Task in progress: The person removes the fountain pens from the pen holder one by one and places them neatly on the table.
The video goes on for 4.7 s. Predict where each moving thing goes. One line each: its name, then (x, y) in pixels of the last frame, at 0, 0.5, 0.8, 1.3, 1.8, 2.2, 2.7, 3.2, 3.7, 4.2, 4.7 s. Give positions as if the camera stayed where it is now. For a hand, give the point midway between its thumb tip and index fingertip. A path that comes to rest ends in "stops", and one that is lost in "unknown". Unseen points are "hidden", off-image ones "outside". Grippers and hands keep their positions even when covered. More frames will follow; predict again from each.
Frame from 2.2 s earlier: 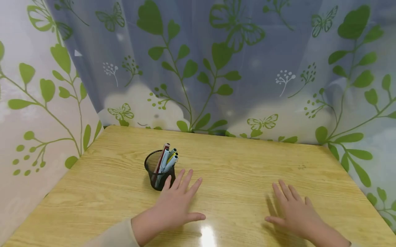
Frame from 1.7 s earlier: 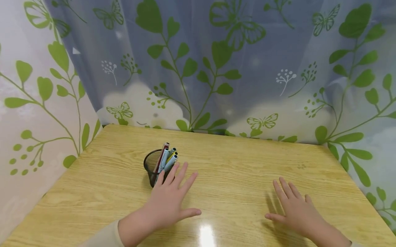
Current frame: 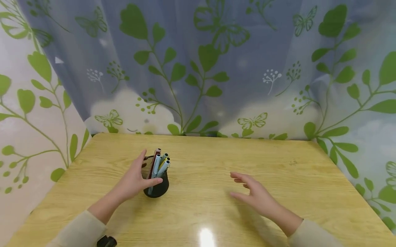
light blue fountain pen: (161, 171) (161, 171) (161, 171) (161, 171) (161, 171) (162, 169) (164, 166) (167, 166) (172, 167) (174, 169) (177, 167)
right hand: (228, 180) (204, 176) (188, 170) (173, 162) (166, 163) (168, 160) (171, 156) (179, 159) (188, 164) (192, 165) (195, 165)

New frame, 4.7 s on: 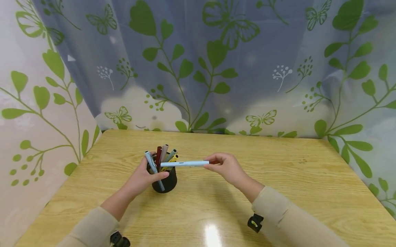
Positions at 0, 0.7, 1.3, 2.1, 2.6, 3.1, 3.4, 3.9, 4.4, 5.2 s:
light blue fountain pen: (185, 164) (193, 164) (206, 163) (226, 162) (232, 159) (239, 160) (244, 159) (241, 162) stops
right hand: (203, 162) (212, 162) (224, 162) (242, 161) (248, 157) (253, 158) (256, 156) (251, 159) (250, 162) (249, 162)

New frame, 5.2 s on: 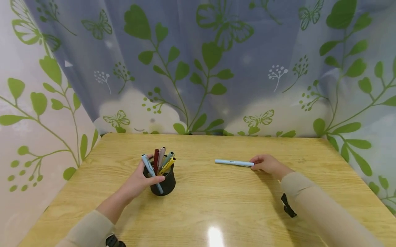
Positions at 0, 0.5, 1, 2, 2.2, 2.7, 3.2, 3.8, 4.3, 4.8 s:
right hand: (247, 163) (248, 161) (247, 162) (242, 153) (238, 154) (230, 157) (218, 158) (206, 160) (194, 161) (188, 162)

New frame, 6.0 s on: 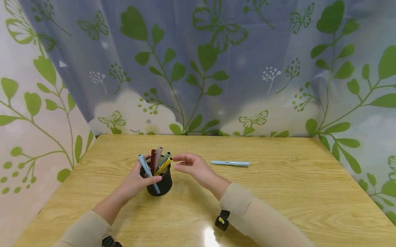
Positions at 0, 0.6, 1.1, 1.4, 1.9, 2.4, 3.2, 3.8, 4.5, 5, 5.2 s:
yellow fountain pen: (163, 167) (163, 167) (164, 167) (167, 164) (170, 163) (174, 164) (180, 165) (184, 164) (188, 163) stops
right hand: (175, 160) (171, 158) (168, 158) (171, 153) (181, 151) (189, 156) (198, 161) (201, 161) (206, 159) stops

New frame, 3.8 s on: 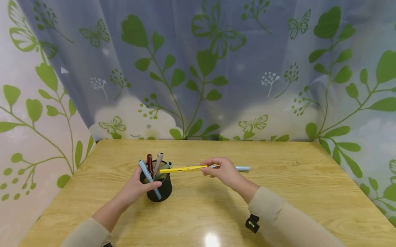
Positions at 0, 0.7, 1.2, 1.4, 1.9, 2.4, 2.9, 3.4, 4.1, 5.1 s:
yellow fountain pen: (184, 169) (188, 168) (189, 169) (190, 169) (190, 169) (195, 169) (201, 170) (208, 169) (218, 169) (227, 170)
right hand: (201, 165) (206, 163) (206, 165) (206, 165) (207, 165) (211, 164) (218, 166) (223, 165) (233, 165) (240, 166)

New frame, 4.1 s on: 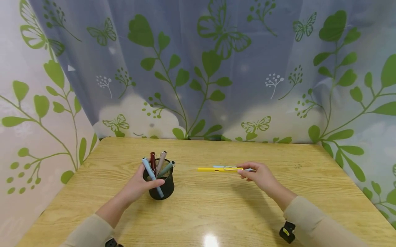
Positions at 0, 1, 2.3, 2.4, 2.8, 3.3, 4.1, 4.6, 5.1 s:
yellow fountain pen: (220, 169) (229, 170) (232, 174) stops
right hand: (236, 165) (242, 166) (244, 171) (244, 172) (245, 173) stops

